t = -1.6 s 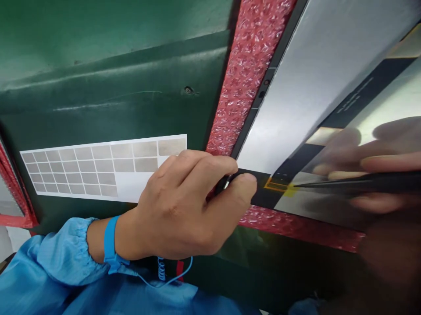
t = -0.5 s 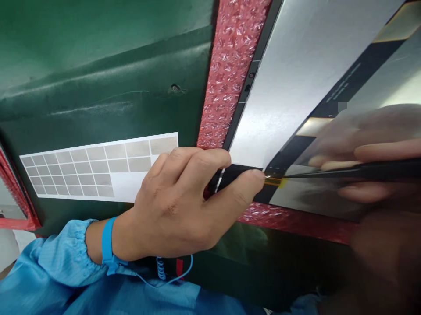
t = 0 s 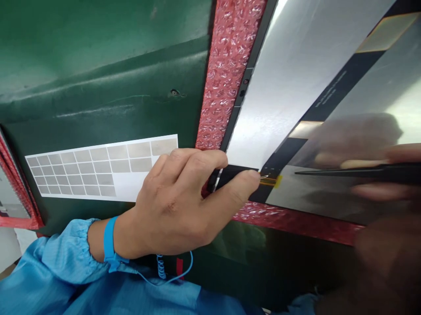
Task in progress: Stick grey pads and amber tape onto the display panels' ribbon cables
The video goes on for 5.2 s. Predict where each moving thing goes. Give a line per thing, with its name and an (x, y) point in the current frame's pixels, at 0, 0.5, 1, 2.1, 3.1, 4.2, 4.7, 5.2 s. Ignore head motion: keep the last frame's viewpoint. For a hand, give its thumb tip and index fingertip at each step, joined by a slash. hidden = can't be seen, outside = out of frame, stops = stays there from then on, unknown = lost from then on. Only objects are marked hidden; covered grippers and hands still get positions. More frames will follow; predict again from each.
black tweezers: hidden hidden outside (84, 296) (185, 186) (198, 173) (174, 160) (167, 155)
small grey adhesive pad: (164, 146) (164, 146) (164, 146) (164, 146) (164, 146) (164, 146) (164, 146) (138, 158)
left hand: (225, 189)/(250, 176) (233, 207)/(266, 180) (226, 194)/(238, 151) (92, 265)/(114, 236) (139, 198)/(136, 176) (144, 195)/(142, 173) (137, 186)/(138, 164) (128, 174)/(130, 153)

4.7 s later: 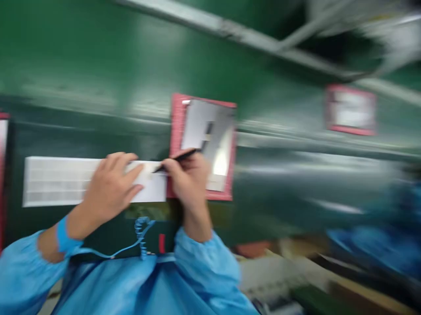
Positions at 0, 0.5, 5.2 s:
small grey adhesive pad: (155, 168) (155, 163) (207, 176)
left hand: (144, 184)/(145, 168) (139, 174)/(142, 160) (201, 179)/(199, 178)

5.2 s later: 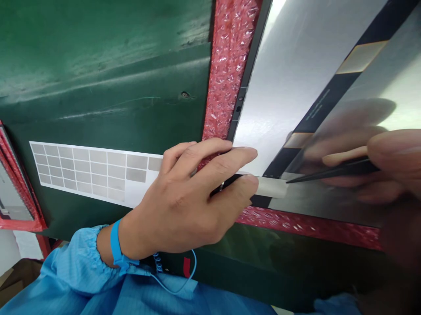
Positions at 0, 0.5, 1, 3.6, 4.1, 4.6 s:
display panel on red bubble wrap: (335, 101) (335, 101) (335, 101) outside outside outside
left hand: (249, 195)/(247, 187) (251, 198)/(248, 186) (277, 237)/(278, 194) outside unknown

